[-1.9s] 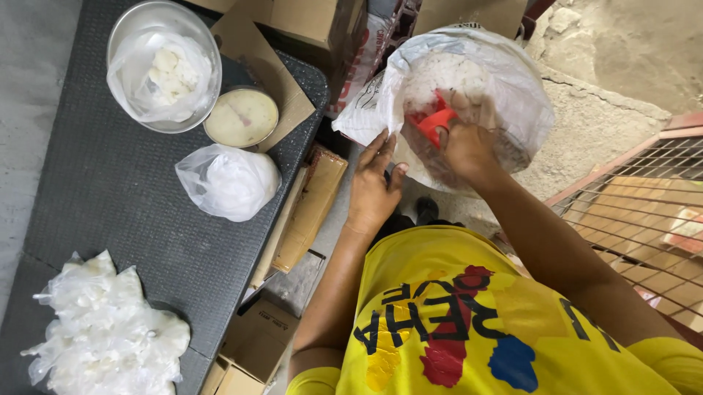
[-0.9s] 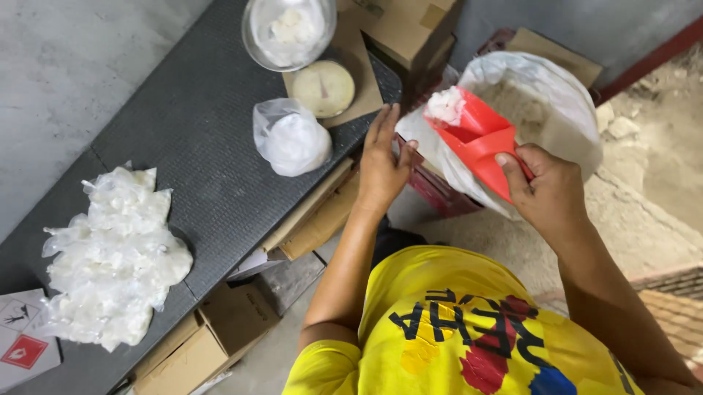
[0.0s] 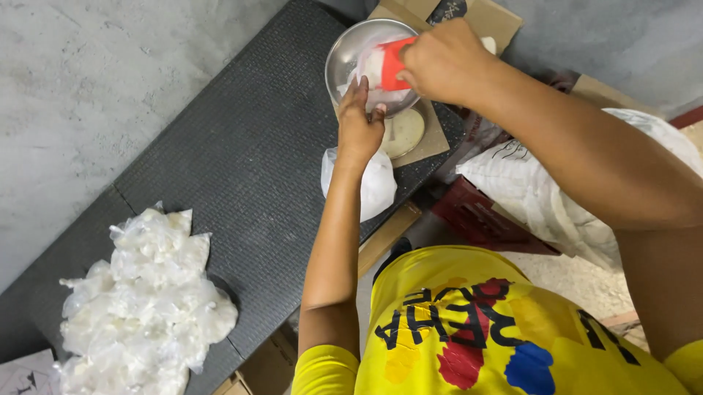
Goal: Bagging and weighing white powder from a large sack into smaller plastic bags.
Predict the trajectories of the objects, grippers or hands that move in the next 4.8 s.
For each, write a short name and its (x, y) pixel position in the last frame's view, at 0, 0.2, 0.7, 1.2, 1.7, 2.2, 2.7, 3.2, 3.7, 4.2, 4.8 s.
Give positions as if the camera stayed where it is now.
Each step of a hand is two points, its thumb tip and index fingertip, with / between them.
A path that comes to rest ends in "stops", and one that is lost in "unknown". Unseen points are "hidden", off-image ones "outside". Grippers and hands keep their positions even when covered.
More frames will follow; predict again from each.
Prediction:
red plastic scoop: (395, 64) (394, 67) (497, 73) (669, 181) (546, 180) (597, 198) (579, 194) (594, 188) (662, 237) (500, 143) (394, 81)
left hand: (382, 105)/(364, 77) (380, 105)/(366, 77) (417, 103)/(399, 62) (543, 163)/(538, 128) (531, 175)/(513, 150) (541, 177)/(523, 147) (548, 180)/(528, 149) (550, 185)/(529, 153) (563, 194)/(554, 160) (411, 152)/(390, 121) (380, 118)/(365, 90)
right hand: (404, 80)/(423, 68) (410, 77)/(424, 68) (517, 86)/(545, 79) outside (555, 198)/(552, 190) (601, 212)/(614, 212) (583, 208)/(592, 213) (599, 203)/(609, 204) (698, 262)/(701, 256) (537, 162)/(547, 147) (408, 91)/(421, 82)

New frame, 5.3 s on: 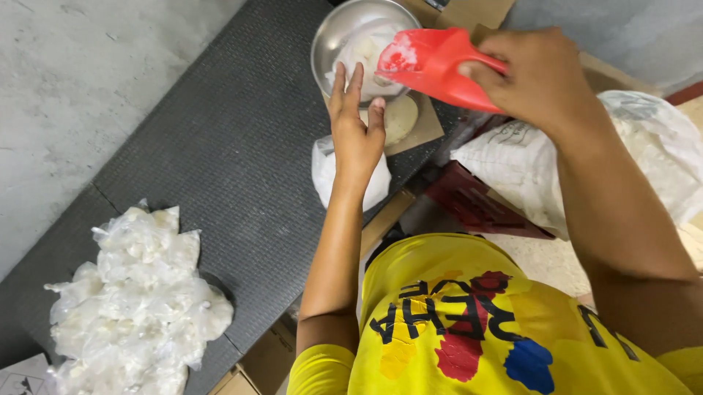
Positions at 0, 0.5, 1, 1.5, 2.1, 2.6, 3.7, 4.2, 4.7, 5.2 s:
red plastic scoop: (439, 67) (644, 138) (654, 191) (544, 130) (565, 170) (558, 143) (599, 188) (398, 103) (348, 56) (419, 64)
left hand: (380, 102)/(359, 65) (509, 114)/(505, 76) (533, 161)/(512, 125) (537, 165)/(538, 129) (538, 162)/(548, 131) (539, 165)/(547, 135) (511, 174)/(504, 135) (338, 115)/(315, 89) (332, 104)/(318, 81) (353, 90)/(335, 53)
right hand: (469, 74)/(484, 59) (698, 153)/(692, 154) (666, 212)/(676, 217) (552, 141)/(560, 146) (570, 183)/(584, 190) (560, 156)/(570, 161) (635, 216)/(644, 206) (417, 101)/(430, 88) (367, 62)/(375, 57) (446, 72)/(467, 60)

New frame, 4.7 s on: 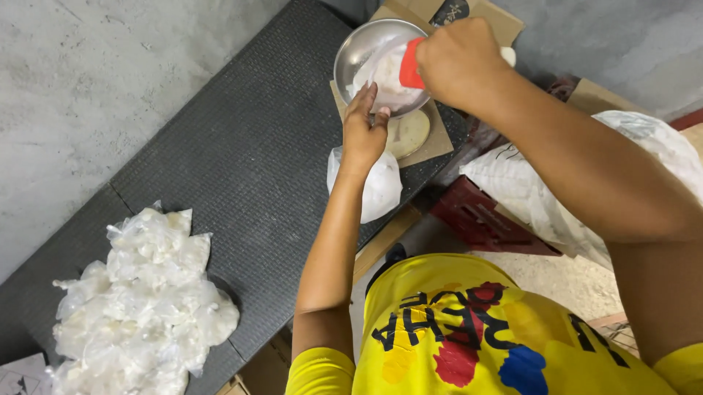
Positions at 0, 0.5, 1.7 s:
red plastic scoop: (413, 64) (500, 77) (596, 171)
left hand: (386, 110)/(374, 85) (423, 98)/(411, 59) (564, 196)/(568, 169)
right hand: (432, 71)/(441, 67) (530, 88)/(552, 78) (606, 187)/(611, 180)

